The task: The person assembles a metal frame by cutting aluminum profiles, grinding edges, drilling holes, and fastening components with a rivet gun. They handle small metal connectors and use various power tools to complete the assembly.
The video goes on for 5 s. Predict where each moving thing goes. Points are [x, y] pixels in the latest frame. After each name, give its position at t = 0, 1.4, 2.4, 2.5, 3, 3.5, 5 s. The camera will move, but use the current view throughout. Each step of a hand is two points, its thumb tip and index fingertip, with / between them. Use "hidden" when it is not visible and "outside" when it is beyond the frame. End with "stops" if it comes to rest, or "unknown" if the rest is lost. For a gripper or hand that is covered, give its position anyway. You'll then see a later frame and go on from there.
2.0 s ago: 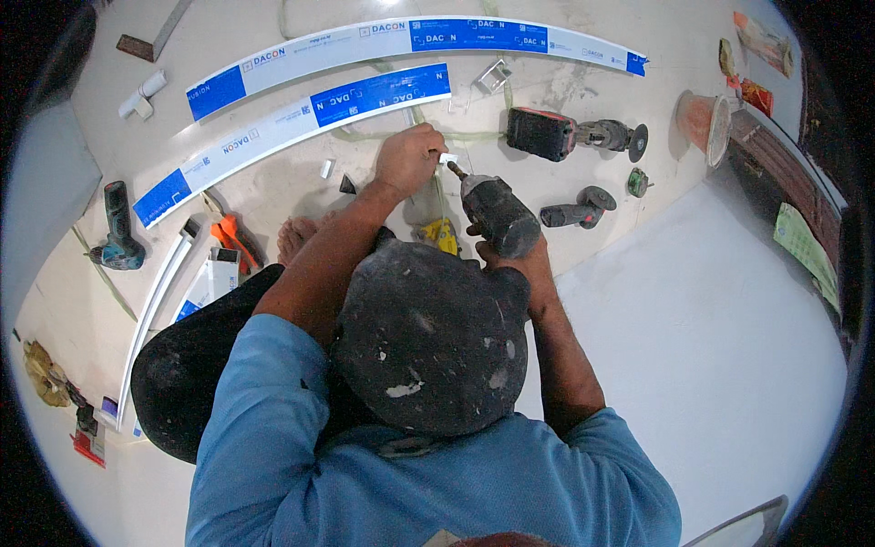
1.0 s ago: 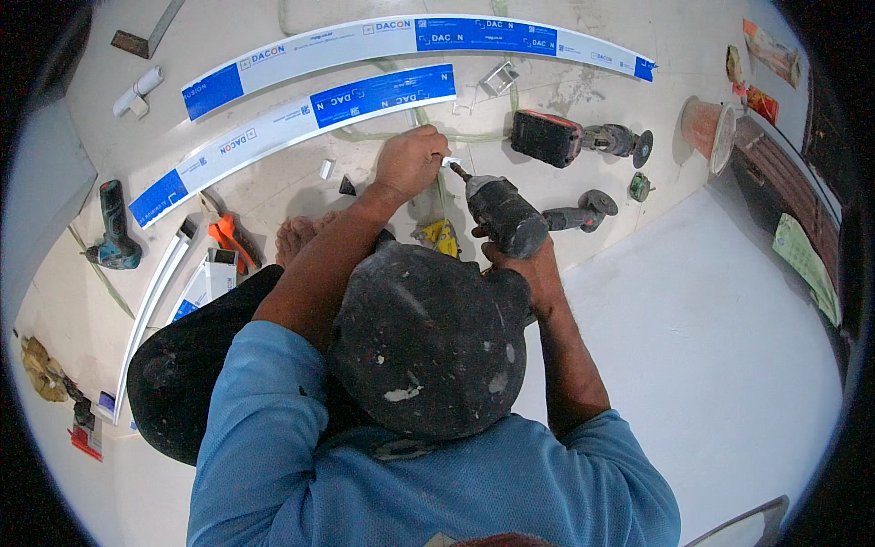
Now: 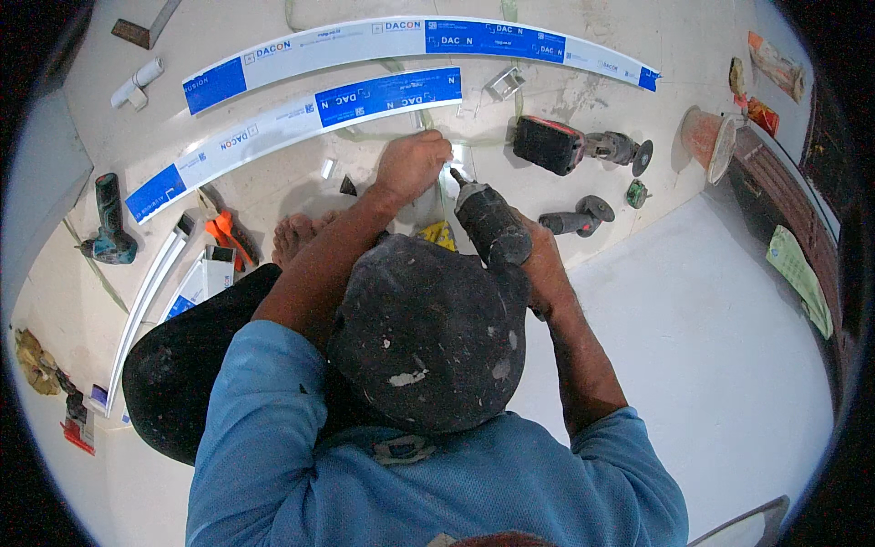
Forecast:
black cordless impact driver: [492, 224] [489, 220] [513, 248] [510, 237] hidden hidden [527, 315]
small metal connector bracket: [447, 167] [445, 167] [451, 165] [450, 160] [278, 80] hidden hidden
left hand: [441, 157]/[446, 156] [443, 159]/[446, 157] [441, 154]/[443, 155] [440, 151]/[443, 151] [262, 59]/[275, 53] [619, 535]/[690, 510] unknown
right hand: [487, 247]/[490, 210] [487, 247]/[505, 175] [493, 276]/[543, 215] [493, 271]/[543, 218] [507, 212]/[532, 189] [622, 462]/[695, 373] unknown

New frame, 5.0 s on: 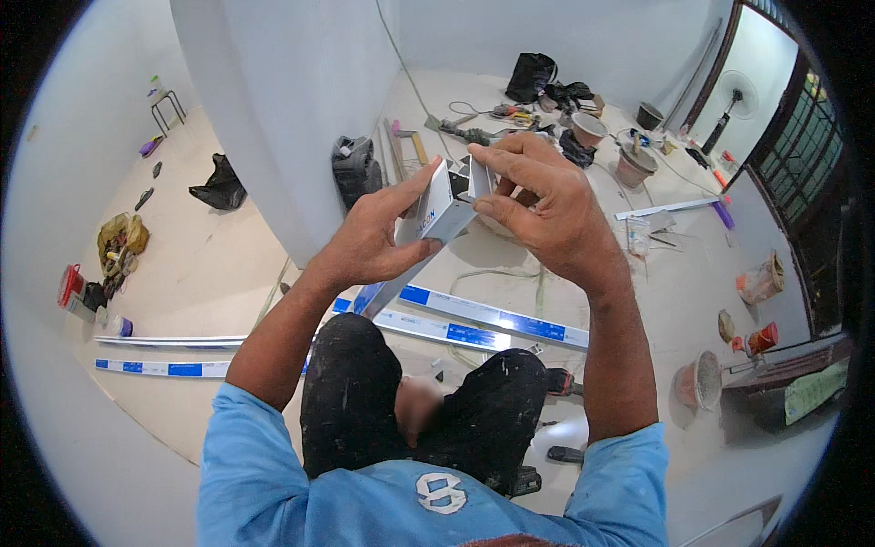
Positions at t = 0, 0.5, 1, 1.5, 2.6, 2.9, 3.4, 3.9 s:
small metal connector bracket: [479, 178] [492, 192] [475, 210] hidden hidden hidden hidden hidden
aluminum profile with a drilled end: [410, 253] [440, 282] [432, 289] [430, 314] [425, 312] [424, 315] [358, 281] [297, 248]
left hand: [428, 247]/[437, 158] [460, 271]/[461, 173] [455, 285]/[447, 179] [443, 287]/[445, 200] [446, 232]/[440, 196] [446, 234]/[440, 199] unknown
right hand: [483, 201]/[477, 146] [504, 205]/[486, 162] [483, 243]/[469, 193] [472, 233]/[455, 193] [457, 211]/[463, 197] [481, 219]/[479, 204] [608, 346]/[609, 340] [536, 439]/[541, 434]

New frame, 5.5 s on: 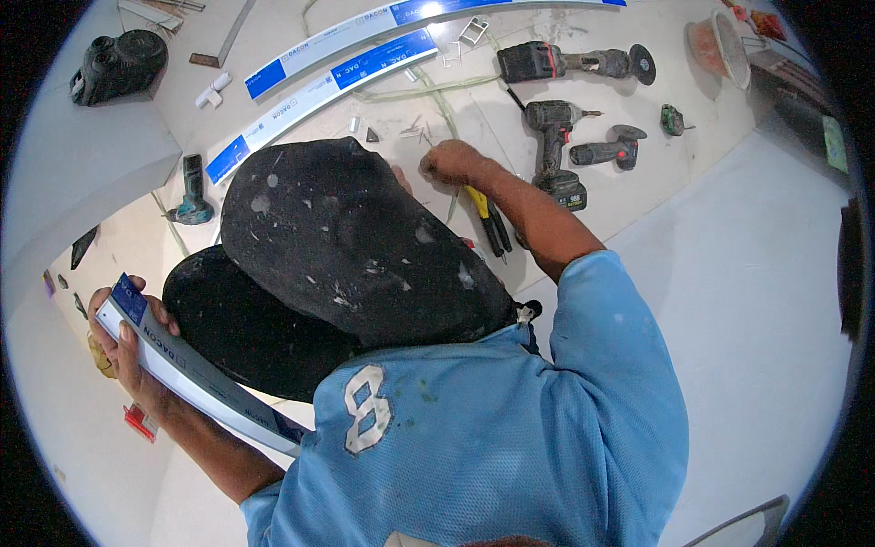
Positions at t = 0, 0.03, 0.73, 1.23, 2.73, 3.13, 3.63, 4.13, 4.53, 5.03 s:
aluminum profile with a drilled end: [191, 376] [191, 376] [196, 373] [206, 379] [275, 389] [285, 380] stops
yellow hand rivet gun: [485, 212] [485, 212] [489, 191] [704, 124] [397, 195] [389, 232] stops
small silver blind rivet: hidden hidden [517, 182] hidden hidden [375, 63] [355, 63] [352, 72] [356, 61] [357, 65]
left hand: [124, 325]/[107, 281] [124, 324]/[107, 281] [126, 315]/[109, 268] [132, 303]/[119, 253] [348, 346]/[342, 259] [340, 311]/[339, 221] [337, 300]/[334, 211] [337, 316]/[336, 223] [337, 299]/[334, 212] [338, 305]/[337, 216]
right hand: [436, 177]/[433, 176] [434, 170]/[430, 169] [495, 206]/[507, 195] [686, 153]/[698, 141] [441, 224]/[465, 190] [456, 54]/[419, 71] [362, 34]/[360, 61] [374, 38]/[367, 39] [369, 28]/[358, 27] [375, 134]/[392, 46]

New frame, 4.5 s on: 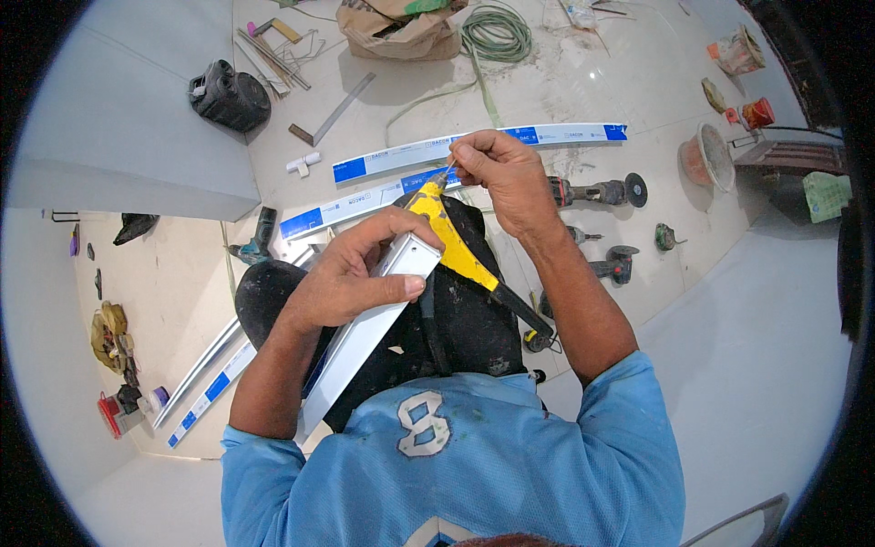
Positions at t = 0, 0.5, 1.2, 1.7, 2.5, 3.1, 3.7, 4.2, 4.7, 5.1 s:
aluminum profile with a drilled end: [360, 336] [361, 335] [301, 332] [292, 316] [303, 320] [287, 315] [289, 321] [286, 332] [294, 326] [293, 328]
yellow hand rivet gun: [458, 254] [458, 254] [492, 201] [461, 222] [448, 211] [439, 207] [429, 208] [444, 206] [437, 198] [435, 185]
small silver blind rivet: [450, 167] [450, 169] [403, 159] [351, 151] [353, 157] hidden hidden hidden [336, 134] [323, 137]
left hand: [421, 286]/[430, 239] [423, 286]/[432, 240] [355, 232]/[350, 179] [336, 205]/[325, 160] [354, 202]/[348, 156] [332, 207]/[329, 165] [332, 199]/[326, 160] [339, 199]/[334, 157] [335, 174]/[320, 126] [331, 186]/[321, 141]
right hand: [459, 150]/[452, 148] [455, 208]/[468, 164] [483, 287]/[526, 200] [501, 329]/[467, 234] [495, 299]/[469, 216] [470, 274]/[482, 232] [455, 268]/[467, 225] [459, 267]/[476, 229] [444, 272]/[445, 240] [466, 236]/[478, 193]

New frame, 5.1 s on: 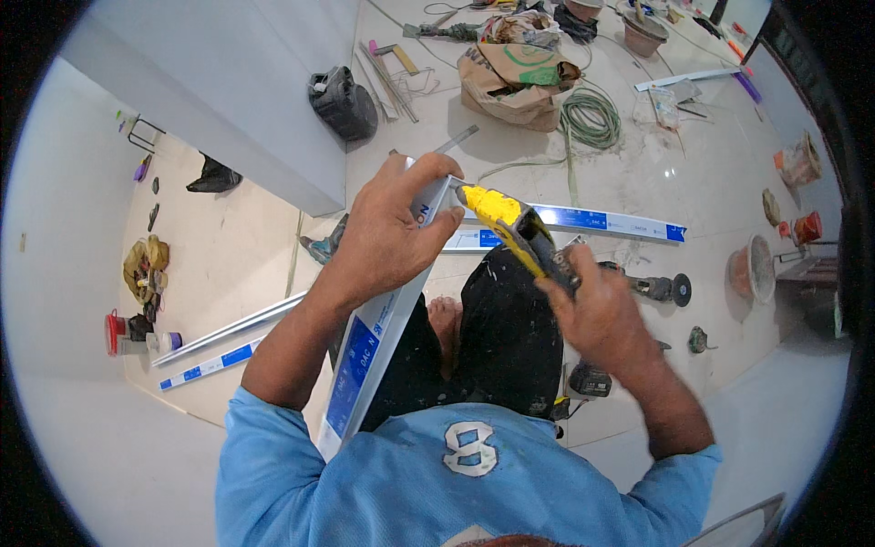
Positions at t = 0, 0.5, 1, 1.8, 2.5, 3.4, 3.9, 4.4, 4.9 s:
black cordless impact driver: [591, 375] [591, 375] [591, 375] [591, 375] [619, 331] [650, 319] [558, 315] [564, 309] [557, 321]
aluminum profile with a drilled end: [380, 315] [362, 318] [362, 301] [372, 310] [380, 314] [389, 323] [375, 330] stops
yellow hand rivet gun: [526, 239] [498, 238] [526, 230] [535, 327] [534, 333] hidden hidden hidden hidden
left hand: [452, 213]/[455, 175] [428, 207]/[428, 172] [416, 190]/[415, 153] [418, 239]/[422, 207] [424, 243]/[425, 210] [450, 246]/[449, 213] [437, 257]/[440, 225] stops
right hand: [542, 285]/[559, 254] [496, 297]/[516, 266] [523, 290]/[529, 274] [532, 329]/[535, 343] [598, 337]/[611, 336] [616, 341]/[632, 310] [527, 357]/[554, 307] [530, 355]/[551, 299] [524, 353]/[533, 266]

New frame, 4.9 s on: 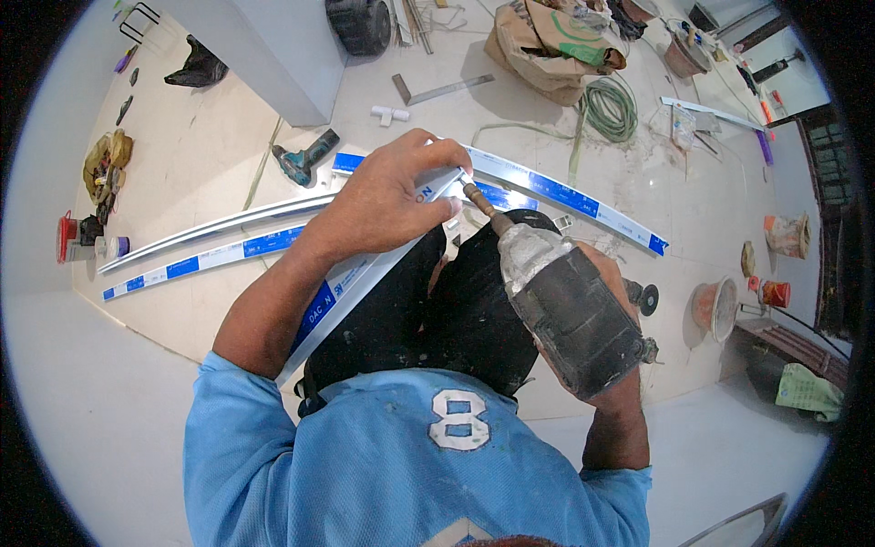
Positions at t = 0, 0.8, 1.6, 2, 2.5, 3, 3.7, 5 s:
black cordless impact driver: [569, 309] [558, 307] [583, 291] [596, 286] [573, 304] [566, 307] [586, 288] [647, 322]
aluminum profile with a drilled end: [355, 273] [358, 274] [353, 275] [353, 277] [354, 275] [352, 275] [351, 275] [336, 259]
left hand: [448, 207]/[455, 171] [448, 213]/[457, 178] [444, 208]/[458, 172] [443, 209]/[454, 173] [444, 209]/[454, 171] [445, 204]/[457, 168] [442, 207]/[454, 166] [409, 192]/[418, 156]
right hand: [522, 333]/[561, 244] [517, 338]/[552, 240] [530, 329]/[553, 259] [550, 309]/[559, 275] [518, 319]/[545, 236] [520, 323]/[552, 218] [523, 315]/[548, 242] [594, 336]/[631, 294]

